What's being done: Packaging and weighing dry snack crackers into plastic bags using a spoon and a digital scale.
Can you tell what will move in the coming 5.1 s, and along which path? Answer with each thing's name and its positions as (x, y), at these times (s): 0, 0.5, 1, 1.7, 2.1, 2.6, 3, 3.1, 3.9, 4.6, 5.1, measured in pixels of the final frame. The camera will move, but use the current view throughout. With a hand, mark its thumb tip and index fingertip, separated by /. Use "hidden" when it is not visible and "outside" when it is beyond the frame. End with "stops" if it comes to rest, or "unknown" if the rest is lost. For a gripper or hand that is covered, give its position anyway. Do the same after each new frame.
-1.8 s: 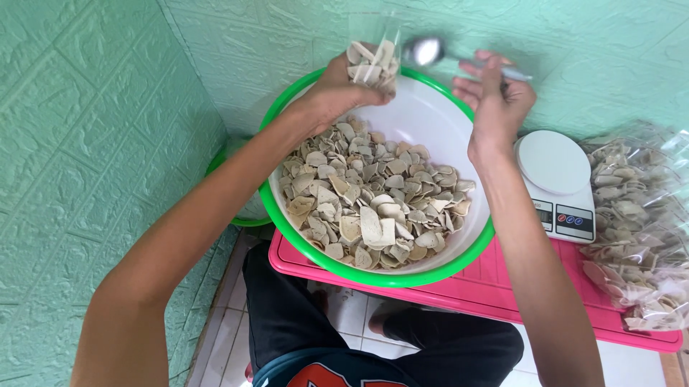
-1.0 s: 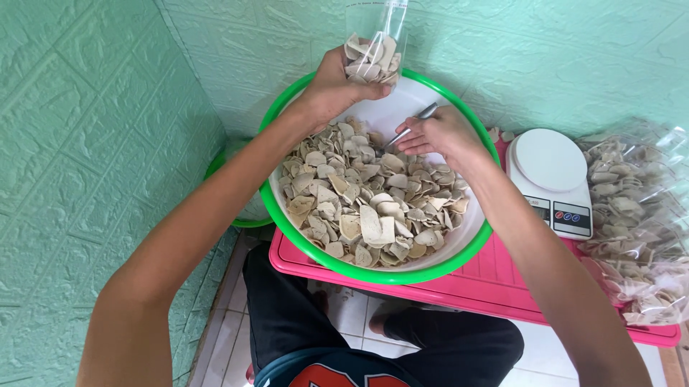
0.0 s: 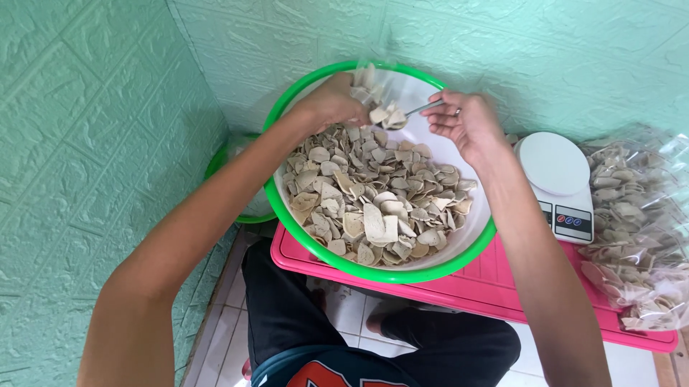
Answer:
metal spoon: (424, 108) (437, 68) (441, 81) (404, 132) (413, 130) (407, 132) (425, 108) (432, 101) (418, 134) stops
clear plastic bag of crackers: (368, 86) (387, 92) (375, 43) (373, 49) (378, 57) (376, 60) (365, 63) (368, 65) (393, 71) (583, 119) (582, 173)
left hand: (364, 125)/(364, 89) (375, 139)/(377, 101) (393, 80)/(385, 40) (387, 81)/(379, 57) (389, 95)/(386, 64) (387, 95)/(385, 68) (368, 92)/(360, 66) (372, 88)/(366, 68) (394, 88)/(395, 69) (565, 132)/(577, 104) (572, 176)/(558, 161)
right hand: (446, 92)/(430, 98) (463, 64)/(448, 63) (463, 73)/(451, 73) (410, 122)/(402, 132) (418, 121)/(417, 123) (414, 122)/(407, 128) (441, 92)/(429, 101) (453, 83)/(440, 90) (436, 94)/(457, 82) (570, 149)/(581, 135) (582, 190)/(597, 186)

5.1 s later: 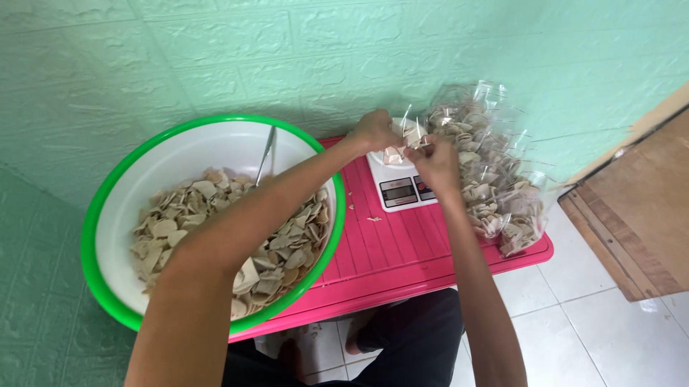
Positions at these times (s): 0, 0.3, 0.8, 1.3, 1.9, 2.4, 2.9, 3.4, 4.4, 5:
clear plastic bag of crackers: (406, 138) (402, 141) (404, 136) (403, 135) (403, 136) (402, 134) (404, 131) (356, 124) (196, 198) (206, 196)
left hand: (402, 143)/(391, 134) (399, 143)/(382, 136) (396, 118)/(375, 113) (395, 118)/(377, 111) (396, 142)/(378, 122) (394, 151)/(391, 130) (407, 129)/(395, 124) (363, 125)/(357, 113) (165, 191)/(157, 169) (166, 189)/(167, 180)
right hand: (405, 153)/(420, 143) (407, 145)/(423, 136) (427, 131)/(430, 124) (423, 132)/(426, 126) (410, 144)/(425, 136) (411, 147)/(422, 137) (409, 147)/(419, 134) (368, 139)/(380, 115) (196, 185)/(204, 182) (210, 183)/(214, 178)

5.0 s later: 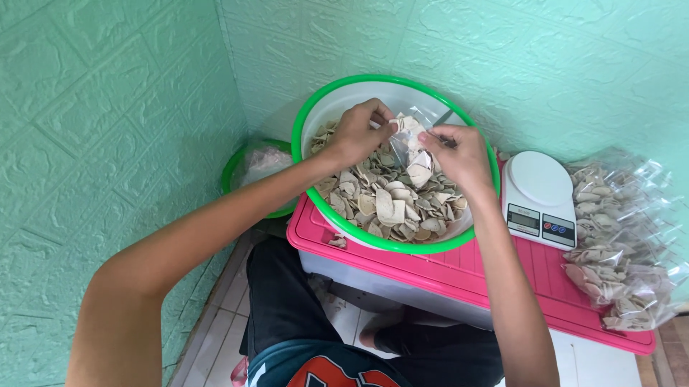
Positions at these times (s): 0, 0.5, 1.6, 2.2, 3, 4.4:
clear plastic bag of crackers: (413, 148) (424, 144) (447, 140) (459, 137) (593, 159) (556, 189)
left hand: (392, 127)/(392, 121) (402, 120)/(402, 114) (438, 106)/(441, 95) (431, 134)/(419, 112) (568, 181)/(573, 155) (546, 175)/(526, 163)
right hand: (424, 139)/(426, 137) (433, 131)/(432, 134) (460, 137)/(457, 128) (472, 129)/(472, 127) (593, 174)/(607, 171) (586, 188)/(597, 194)

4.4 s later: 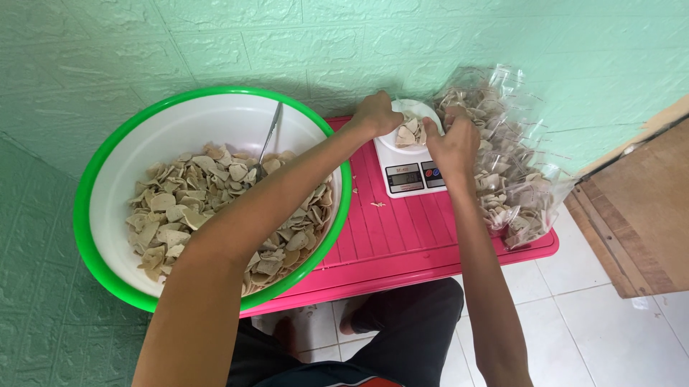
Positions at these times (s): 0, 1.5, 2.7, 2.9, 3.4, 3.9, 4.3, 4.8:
clear plastic bag of crackers: (412, 128) (273, 84) (185, 134) (186, 142) (157, 119) (144, 115) (155, 103) (352, 86)
left hand: (402, 115)/(384, 108) (274, 107)/(275, 85) (181, 162)/(171, 131) (198, 167)/(194, 139) (170, 134)/(164, 111) (157, 126)/(150, 105) (166, 126)/(163, 95) (345, 105)/(343, 80)
right hand: (426, 120)/(442, 120) (301, 89)/(303, 75) (204, 116)/(193, 108) (186, 117)/(171, 106) (215, 90)/(201, 87) (223, 175)/(203, 162) (204, 127)/(205, 110) (361, 98)/(361, 92)

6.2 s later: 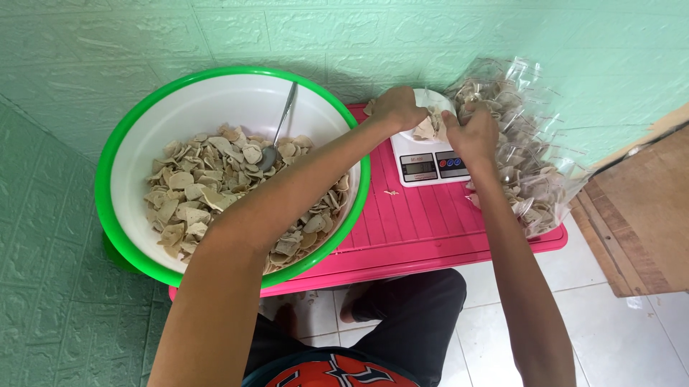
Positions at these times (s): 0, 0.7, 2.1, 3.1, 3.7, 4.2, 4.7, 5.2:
clear plastic bag of crackers: (430, 123) (430, 121) (544, 190) (520, 200) (505, 202) stops
left hand: (423, 110)/(408, 115) (427, 118)/(412, 118) (527, 215)/(545, 178) (513, 218)/(543, 177) (500, 154)/(514, 126) (208, 129)/(205, 113) (14, 217)/(11, 211) (169, 230)/(159, 206)
right hand: (445, 114)/(465, 111) (444, 119)/(465, 113) (532, 216)/(547, 214) (508, 226)/(540, 212) (621, 195)/(634, 188) (290, 127)/(284, 113) (28, 170)/(22, 158) (47, 211)/(66, 196)

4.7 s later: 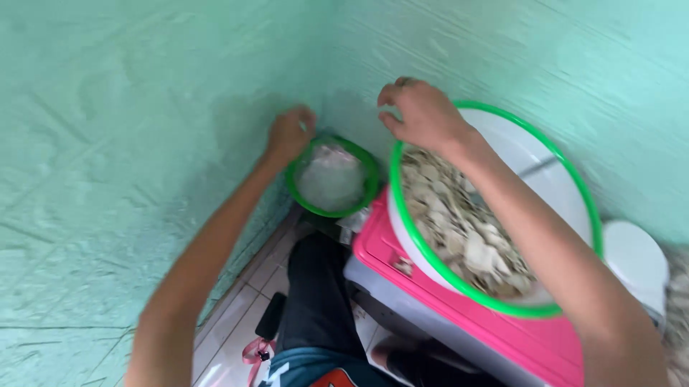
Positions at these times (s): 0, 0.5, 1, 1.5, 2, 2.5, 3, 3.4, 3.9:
empty clear plastic bag: hidden hidden (334, 161) (356, 81) (519, 131) (533, 141) (538, 148) (535, 138) (519, 164)
left hand: (312, 125)/(313, 120) (336, 189)/(343, 168) (332, 171)/(336, 156) (347, 76)/(364, 73) (506, 114)/(536, 83) (519, 150)/(559, 99) (513, 161)/(552, 107) (513, 166)/(540, 127) (517, 162)/(533, 152)
right hand: (386, 118)/(386, 107) (334, 136)/(340, 132) (336, 125)/(338, 118) (395, 87)/(406, 56) (496, 136)/(553, 100) (522, 152)/(540, 127) (536, 152)/(540, 137) (534, 150)/(534, 139) (536, 153)/(530, 138)

